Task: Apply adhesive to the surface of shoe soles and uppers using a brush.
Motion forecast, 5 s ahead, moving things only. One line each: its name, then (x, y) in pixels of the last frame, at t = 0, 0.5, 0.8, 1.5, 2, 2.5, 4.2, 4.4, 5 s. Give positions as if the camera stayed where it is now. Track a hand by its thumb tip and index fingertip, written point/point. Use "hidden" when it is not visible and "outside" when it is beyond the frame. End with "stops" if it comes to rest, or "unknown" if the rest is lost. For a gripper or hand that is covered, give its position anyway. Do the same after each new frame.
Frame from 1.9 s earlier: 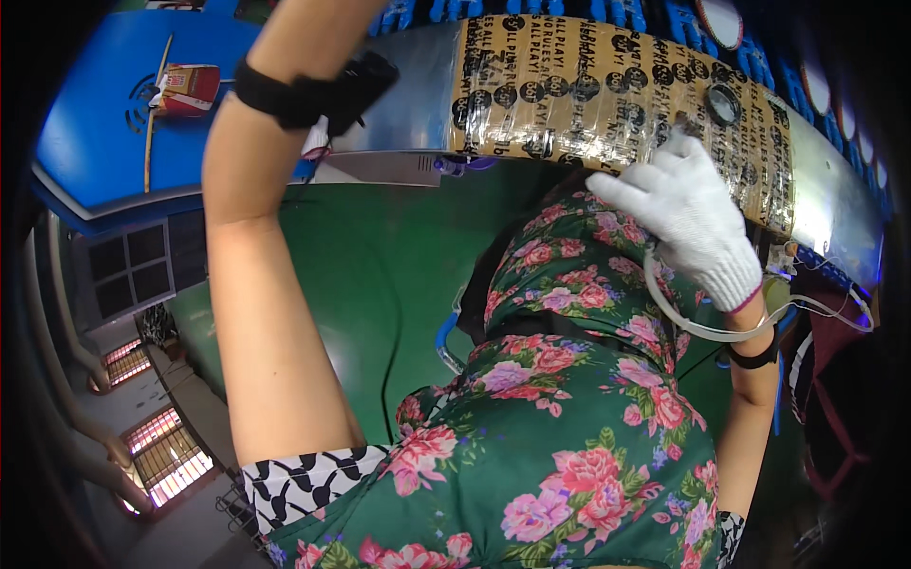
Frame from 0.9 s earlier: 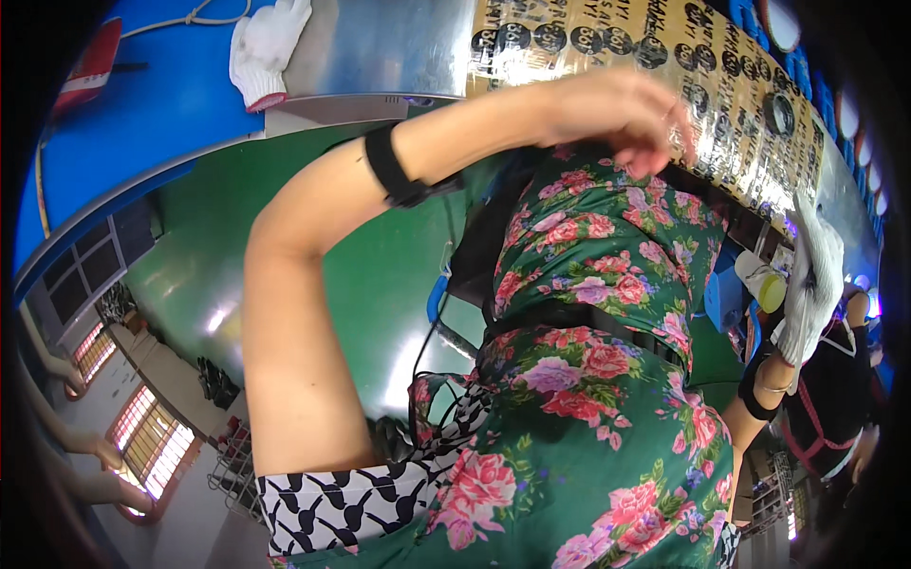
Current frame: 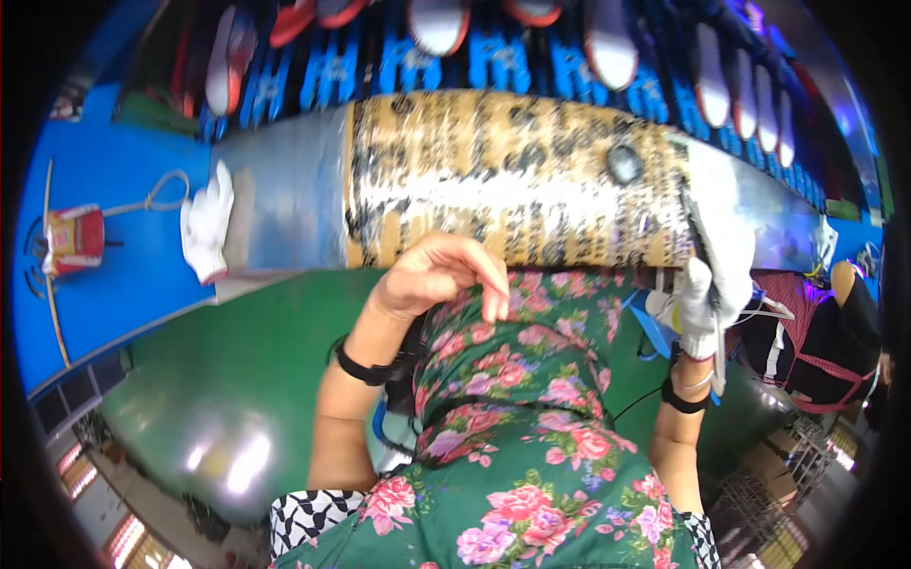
glue brush with black handle and feed tube: (696, 228) (663, 179) (665, 168) (675, 182) (700, 187) (682, 199) (593, 257) (613, 225) (590, 250)
blue shoe sole with orange trim: hidden hidden hidden hidden (505, 49) (561, 198) (530, 174) (519, 167) (530, 142)
left hand: (457, 289)/(500, 294) (599, 20)/(631, 32) unknown
right hand: (693, 255)/(699, 217) (706, 196)/(673, 161) (684, 177)/(666, 160) (673, 189)/(674, 168) (700, 192)/(701, 174) (682, 213)/(688, 186) (590, 272)/(595, 252) (600, 265)/(608, 246) (574, 287)/(584, 271)

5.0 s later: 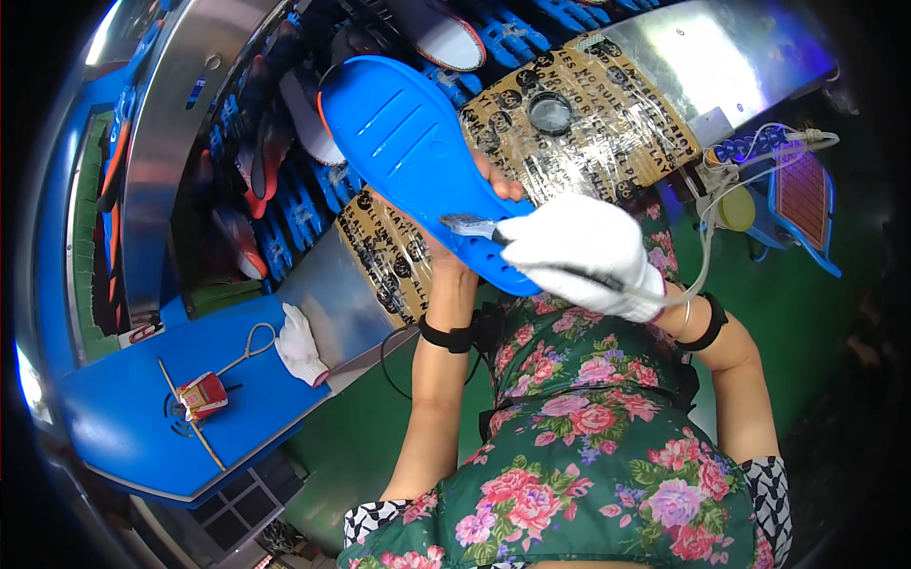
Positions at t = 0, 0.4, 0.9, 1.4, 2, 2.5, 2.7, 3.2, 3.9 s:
glue brush with black handle and feed tube: (518, 239) (525, 278) (534, 270) (552, 189) (499, 177) (502, 190) (498, 202) (505, 194) (511, 257)
blue shoe sole with orange trim: (424, 178) (437, 163) (465, 165) (414, 192) (478, 206) (491, 201) (480, 186) (422, 163) (436, 127)
left hand: (382, 193)/(473, 175) (370, 179)/(461, 139) (386, 149)/(489, 129) (373, 224)/(410, 177) (435, 259)/(523, 207) (462, 243)/(520, 200) (449, 232)/(502, 190) (391, 213)/(472, 139) (369, 178)/(471, 113)
right hand: (531, 279)/(512, 267) (533, 299)/(513, 289) (540, 286)/(525, 277) (573, 191)/(555, 172) (519, 195)/(503, 167) (523, 212)/(500, 197) (516, 220)/(499, 209) (520, 242)/(509, 227) (524, 286)/(502, 279)

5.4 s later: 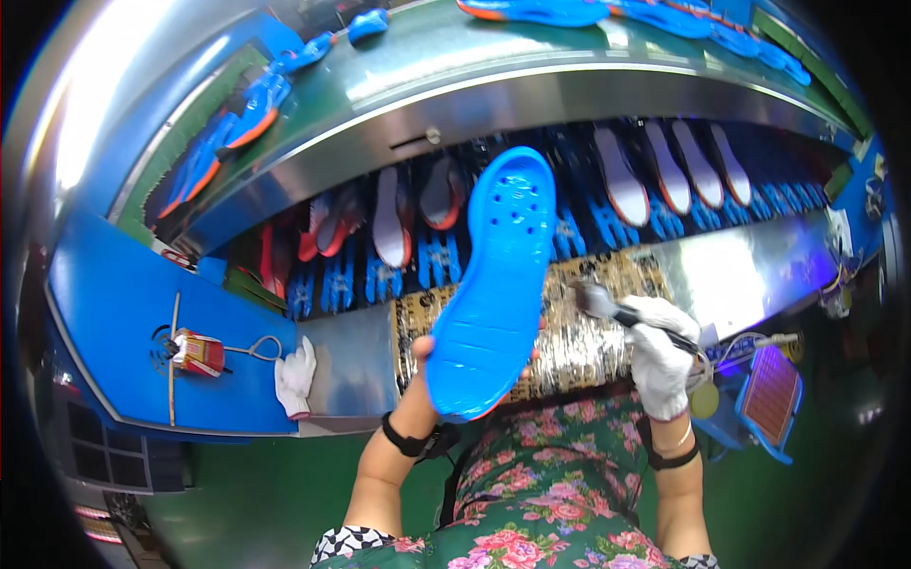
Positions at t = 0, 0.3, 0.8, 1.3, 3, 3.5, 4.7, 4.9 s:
glue brush with black handle and feed tube: (629, 317) (599, 310) (613, 303) (622, 312) (605, 296) (565, 367) (561, 400) (564, 388)
blue shoe sole with orange trim: (495, 284) (291, 80) (297, 81) (297, 81) (297, 81) hidden hidden hidden
blue shoe sole with orange trim: (534, 10) (534, 10) (534, 10) (530, 5) (559, 349) (535, 330) (512, 293) (515, 292)
left hand: (425, 324)/(522, 289) (222, 132)/(316, 82) (553, 32)/(505, 2) (539, 31)/(522, 1) (505, 324)/(569, 311) (481, 317)/(543, 305) (459, 282)/(538, 276) (462, 267)/(546, 277)
right hand: (636, 331)/(639, 312) (610, 320)/(607, 299) (623, 308)/(621, 293) (628, 318)/(627, 304) (598, 333)/(601, 314) (572, 382)/(568, 368) (561, 414)/(559, 402) (558, 408)/(553, 398)

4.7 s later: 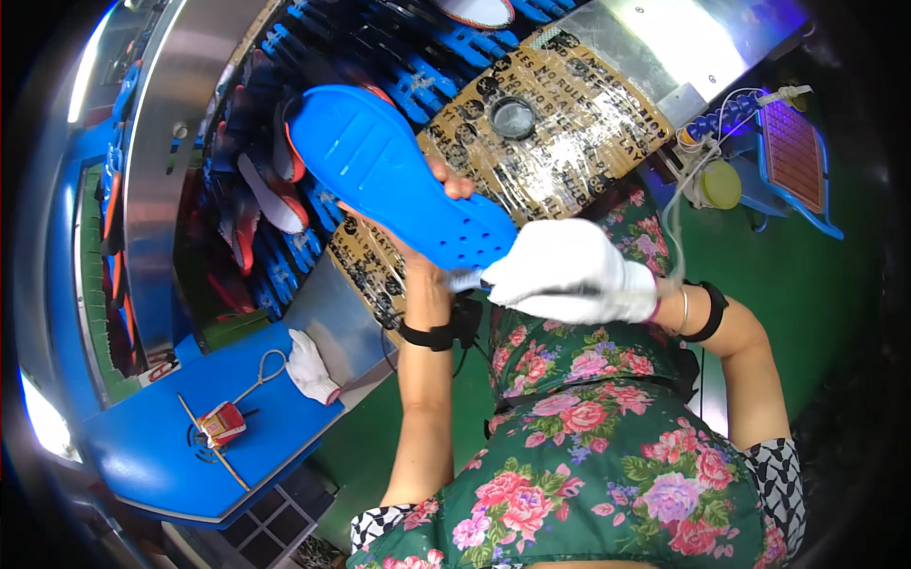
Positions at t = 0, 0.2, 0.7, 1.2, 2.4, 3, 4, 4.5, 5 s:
glue brush with black handle and feed tube: (510, 284) (510, 264) (507, 278) (517, 206) (451, 189) (460, 217) (476, 290) (470, 317) (474, 136)
blue shoe sole with orange trim: (399, 182) (404, 177) (450, 175) (390, 218) (459, 215) (400, 201) (430, 184) (447, 172) (460, 207)
left hand: (336, 213)/(410, 146) (331, 194)/(427, 137) (368, 158)/(469, 140) (352, 247)/(375, 209) (432, 251)/(481, 204) (370, 238)/(435, 168) (367, 222)/(452, 173) (365, 202)/(455, 170) (405, 226)/(480, 193)
right hand: (521, 299)/(505, 292) (517, 289)/(499, 286) (519, 290)/(502, 291) (519, 209)/(506, 198) (475, 228)/(455, 212) (482, 260)/(458, 247) (496, 309)/(480, 309) (497, 322)/(482, 320) (493, 176)/(479, 166)

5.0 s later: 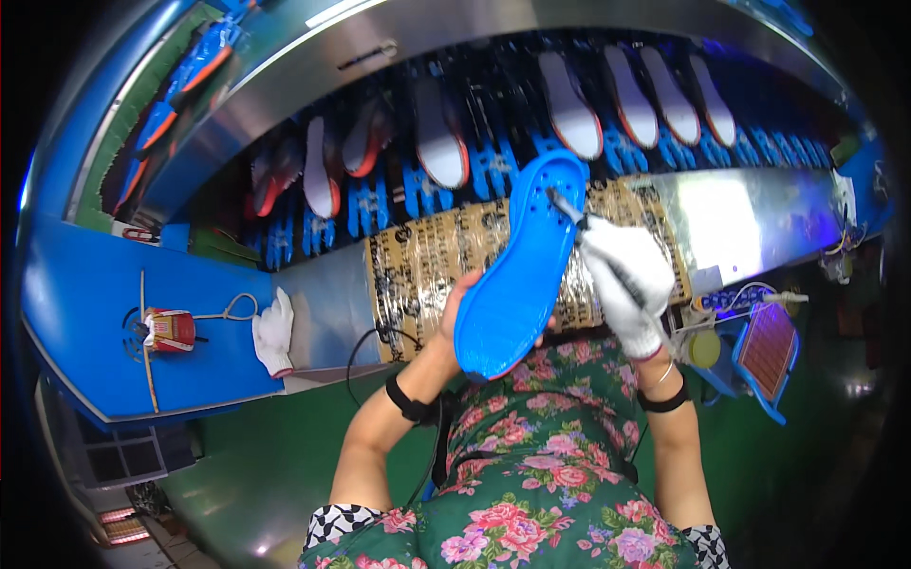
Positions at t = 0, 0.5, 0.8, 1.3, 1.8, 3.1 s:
glue brush with black handle and feed tube: (587, 228) (612, 254) (570, 263) (573, 256) (614, 250) (671, 236)
blue shoe sole with orange trim: (522, 270) (259, 82) outside stops
blue shoe sole with orange trim: hidden outside outside outside outside (491, 124)
left hand: (472, 260)/(539, 269) (162, 127)/(311, 35) (202, 82)/(250, 49) (276, 13)/(215, 16) outside (499, 177)/(498, 134)
right hand: (580, 262)/(580, 249) (619, 268)/(619, 245) (583, 269)/(580, 252) (586, 260)/(585, 245) (620, 252)/(618, 238) (687, 248)/(688, 230)

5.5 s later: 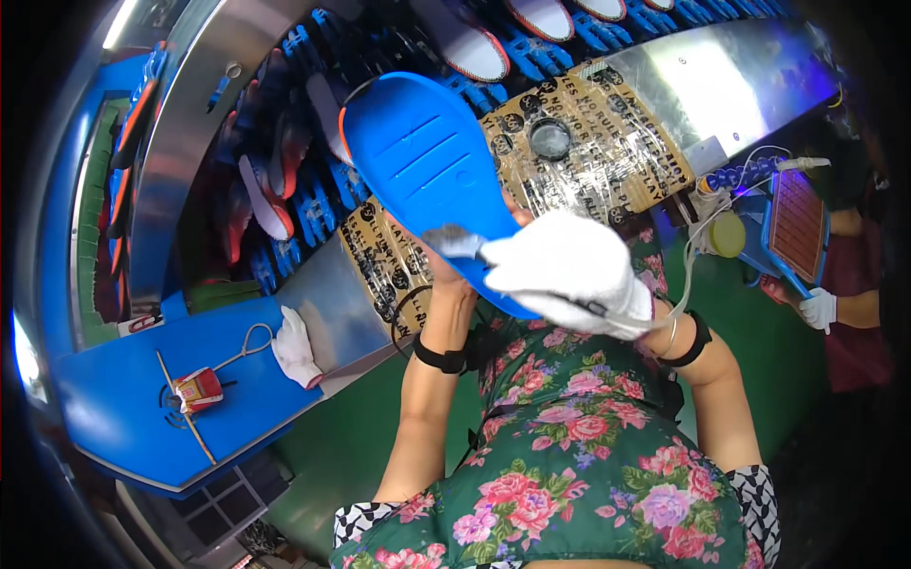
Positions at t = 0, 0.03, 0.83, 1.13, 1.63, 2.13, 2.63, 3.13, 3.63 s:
glue brush with black handle and feed tube: (501, 259) (501, 269) (524, 256) (525, 273) (524, 305) (546, 208) (524, 208) (526, 140) (503, 221)
blue shoe sole with orange trim: (444, 196) (439, 195) (419, 181) (441, 170) (509, 180) (407, 166) (478, 231) (513, 215) (479, 188)
left hand: (391, 217)/(490, 188) (390, 217)/(490, 191) (367, 200)/(459, 163) (367, 165)/(474, 145) (439, 128)/(517, 134) (374, 180)/(414, 147) (415, 253)/(497, 211) (448, 249)/(542, 211) (431, 220)/(501, 171)
right hand: (525, 275)/(513, 260) (523, 286)/(512, 273) (531, 289)/(524, 277) (533, 300)/(523, 289) (538, 319)/(521, 317) (570, 212)/(552, 193) (545, 212)/(530, 187) (539, 198)/(514, 171) (529, 241)/(509, 222)

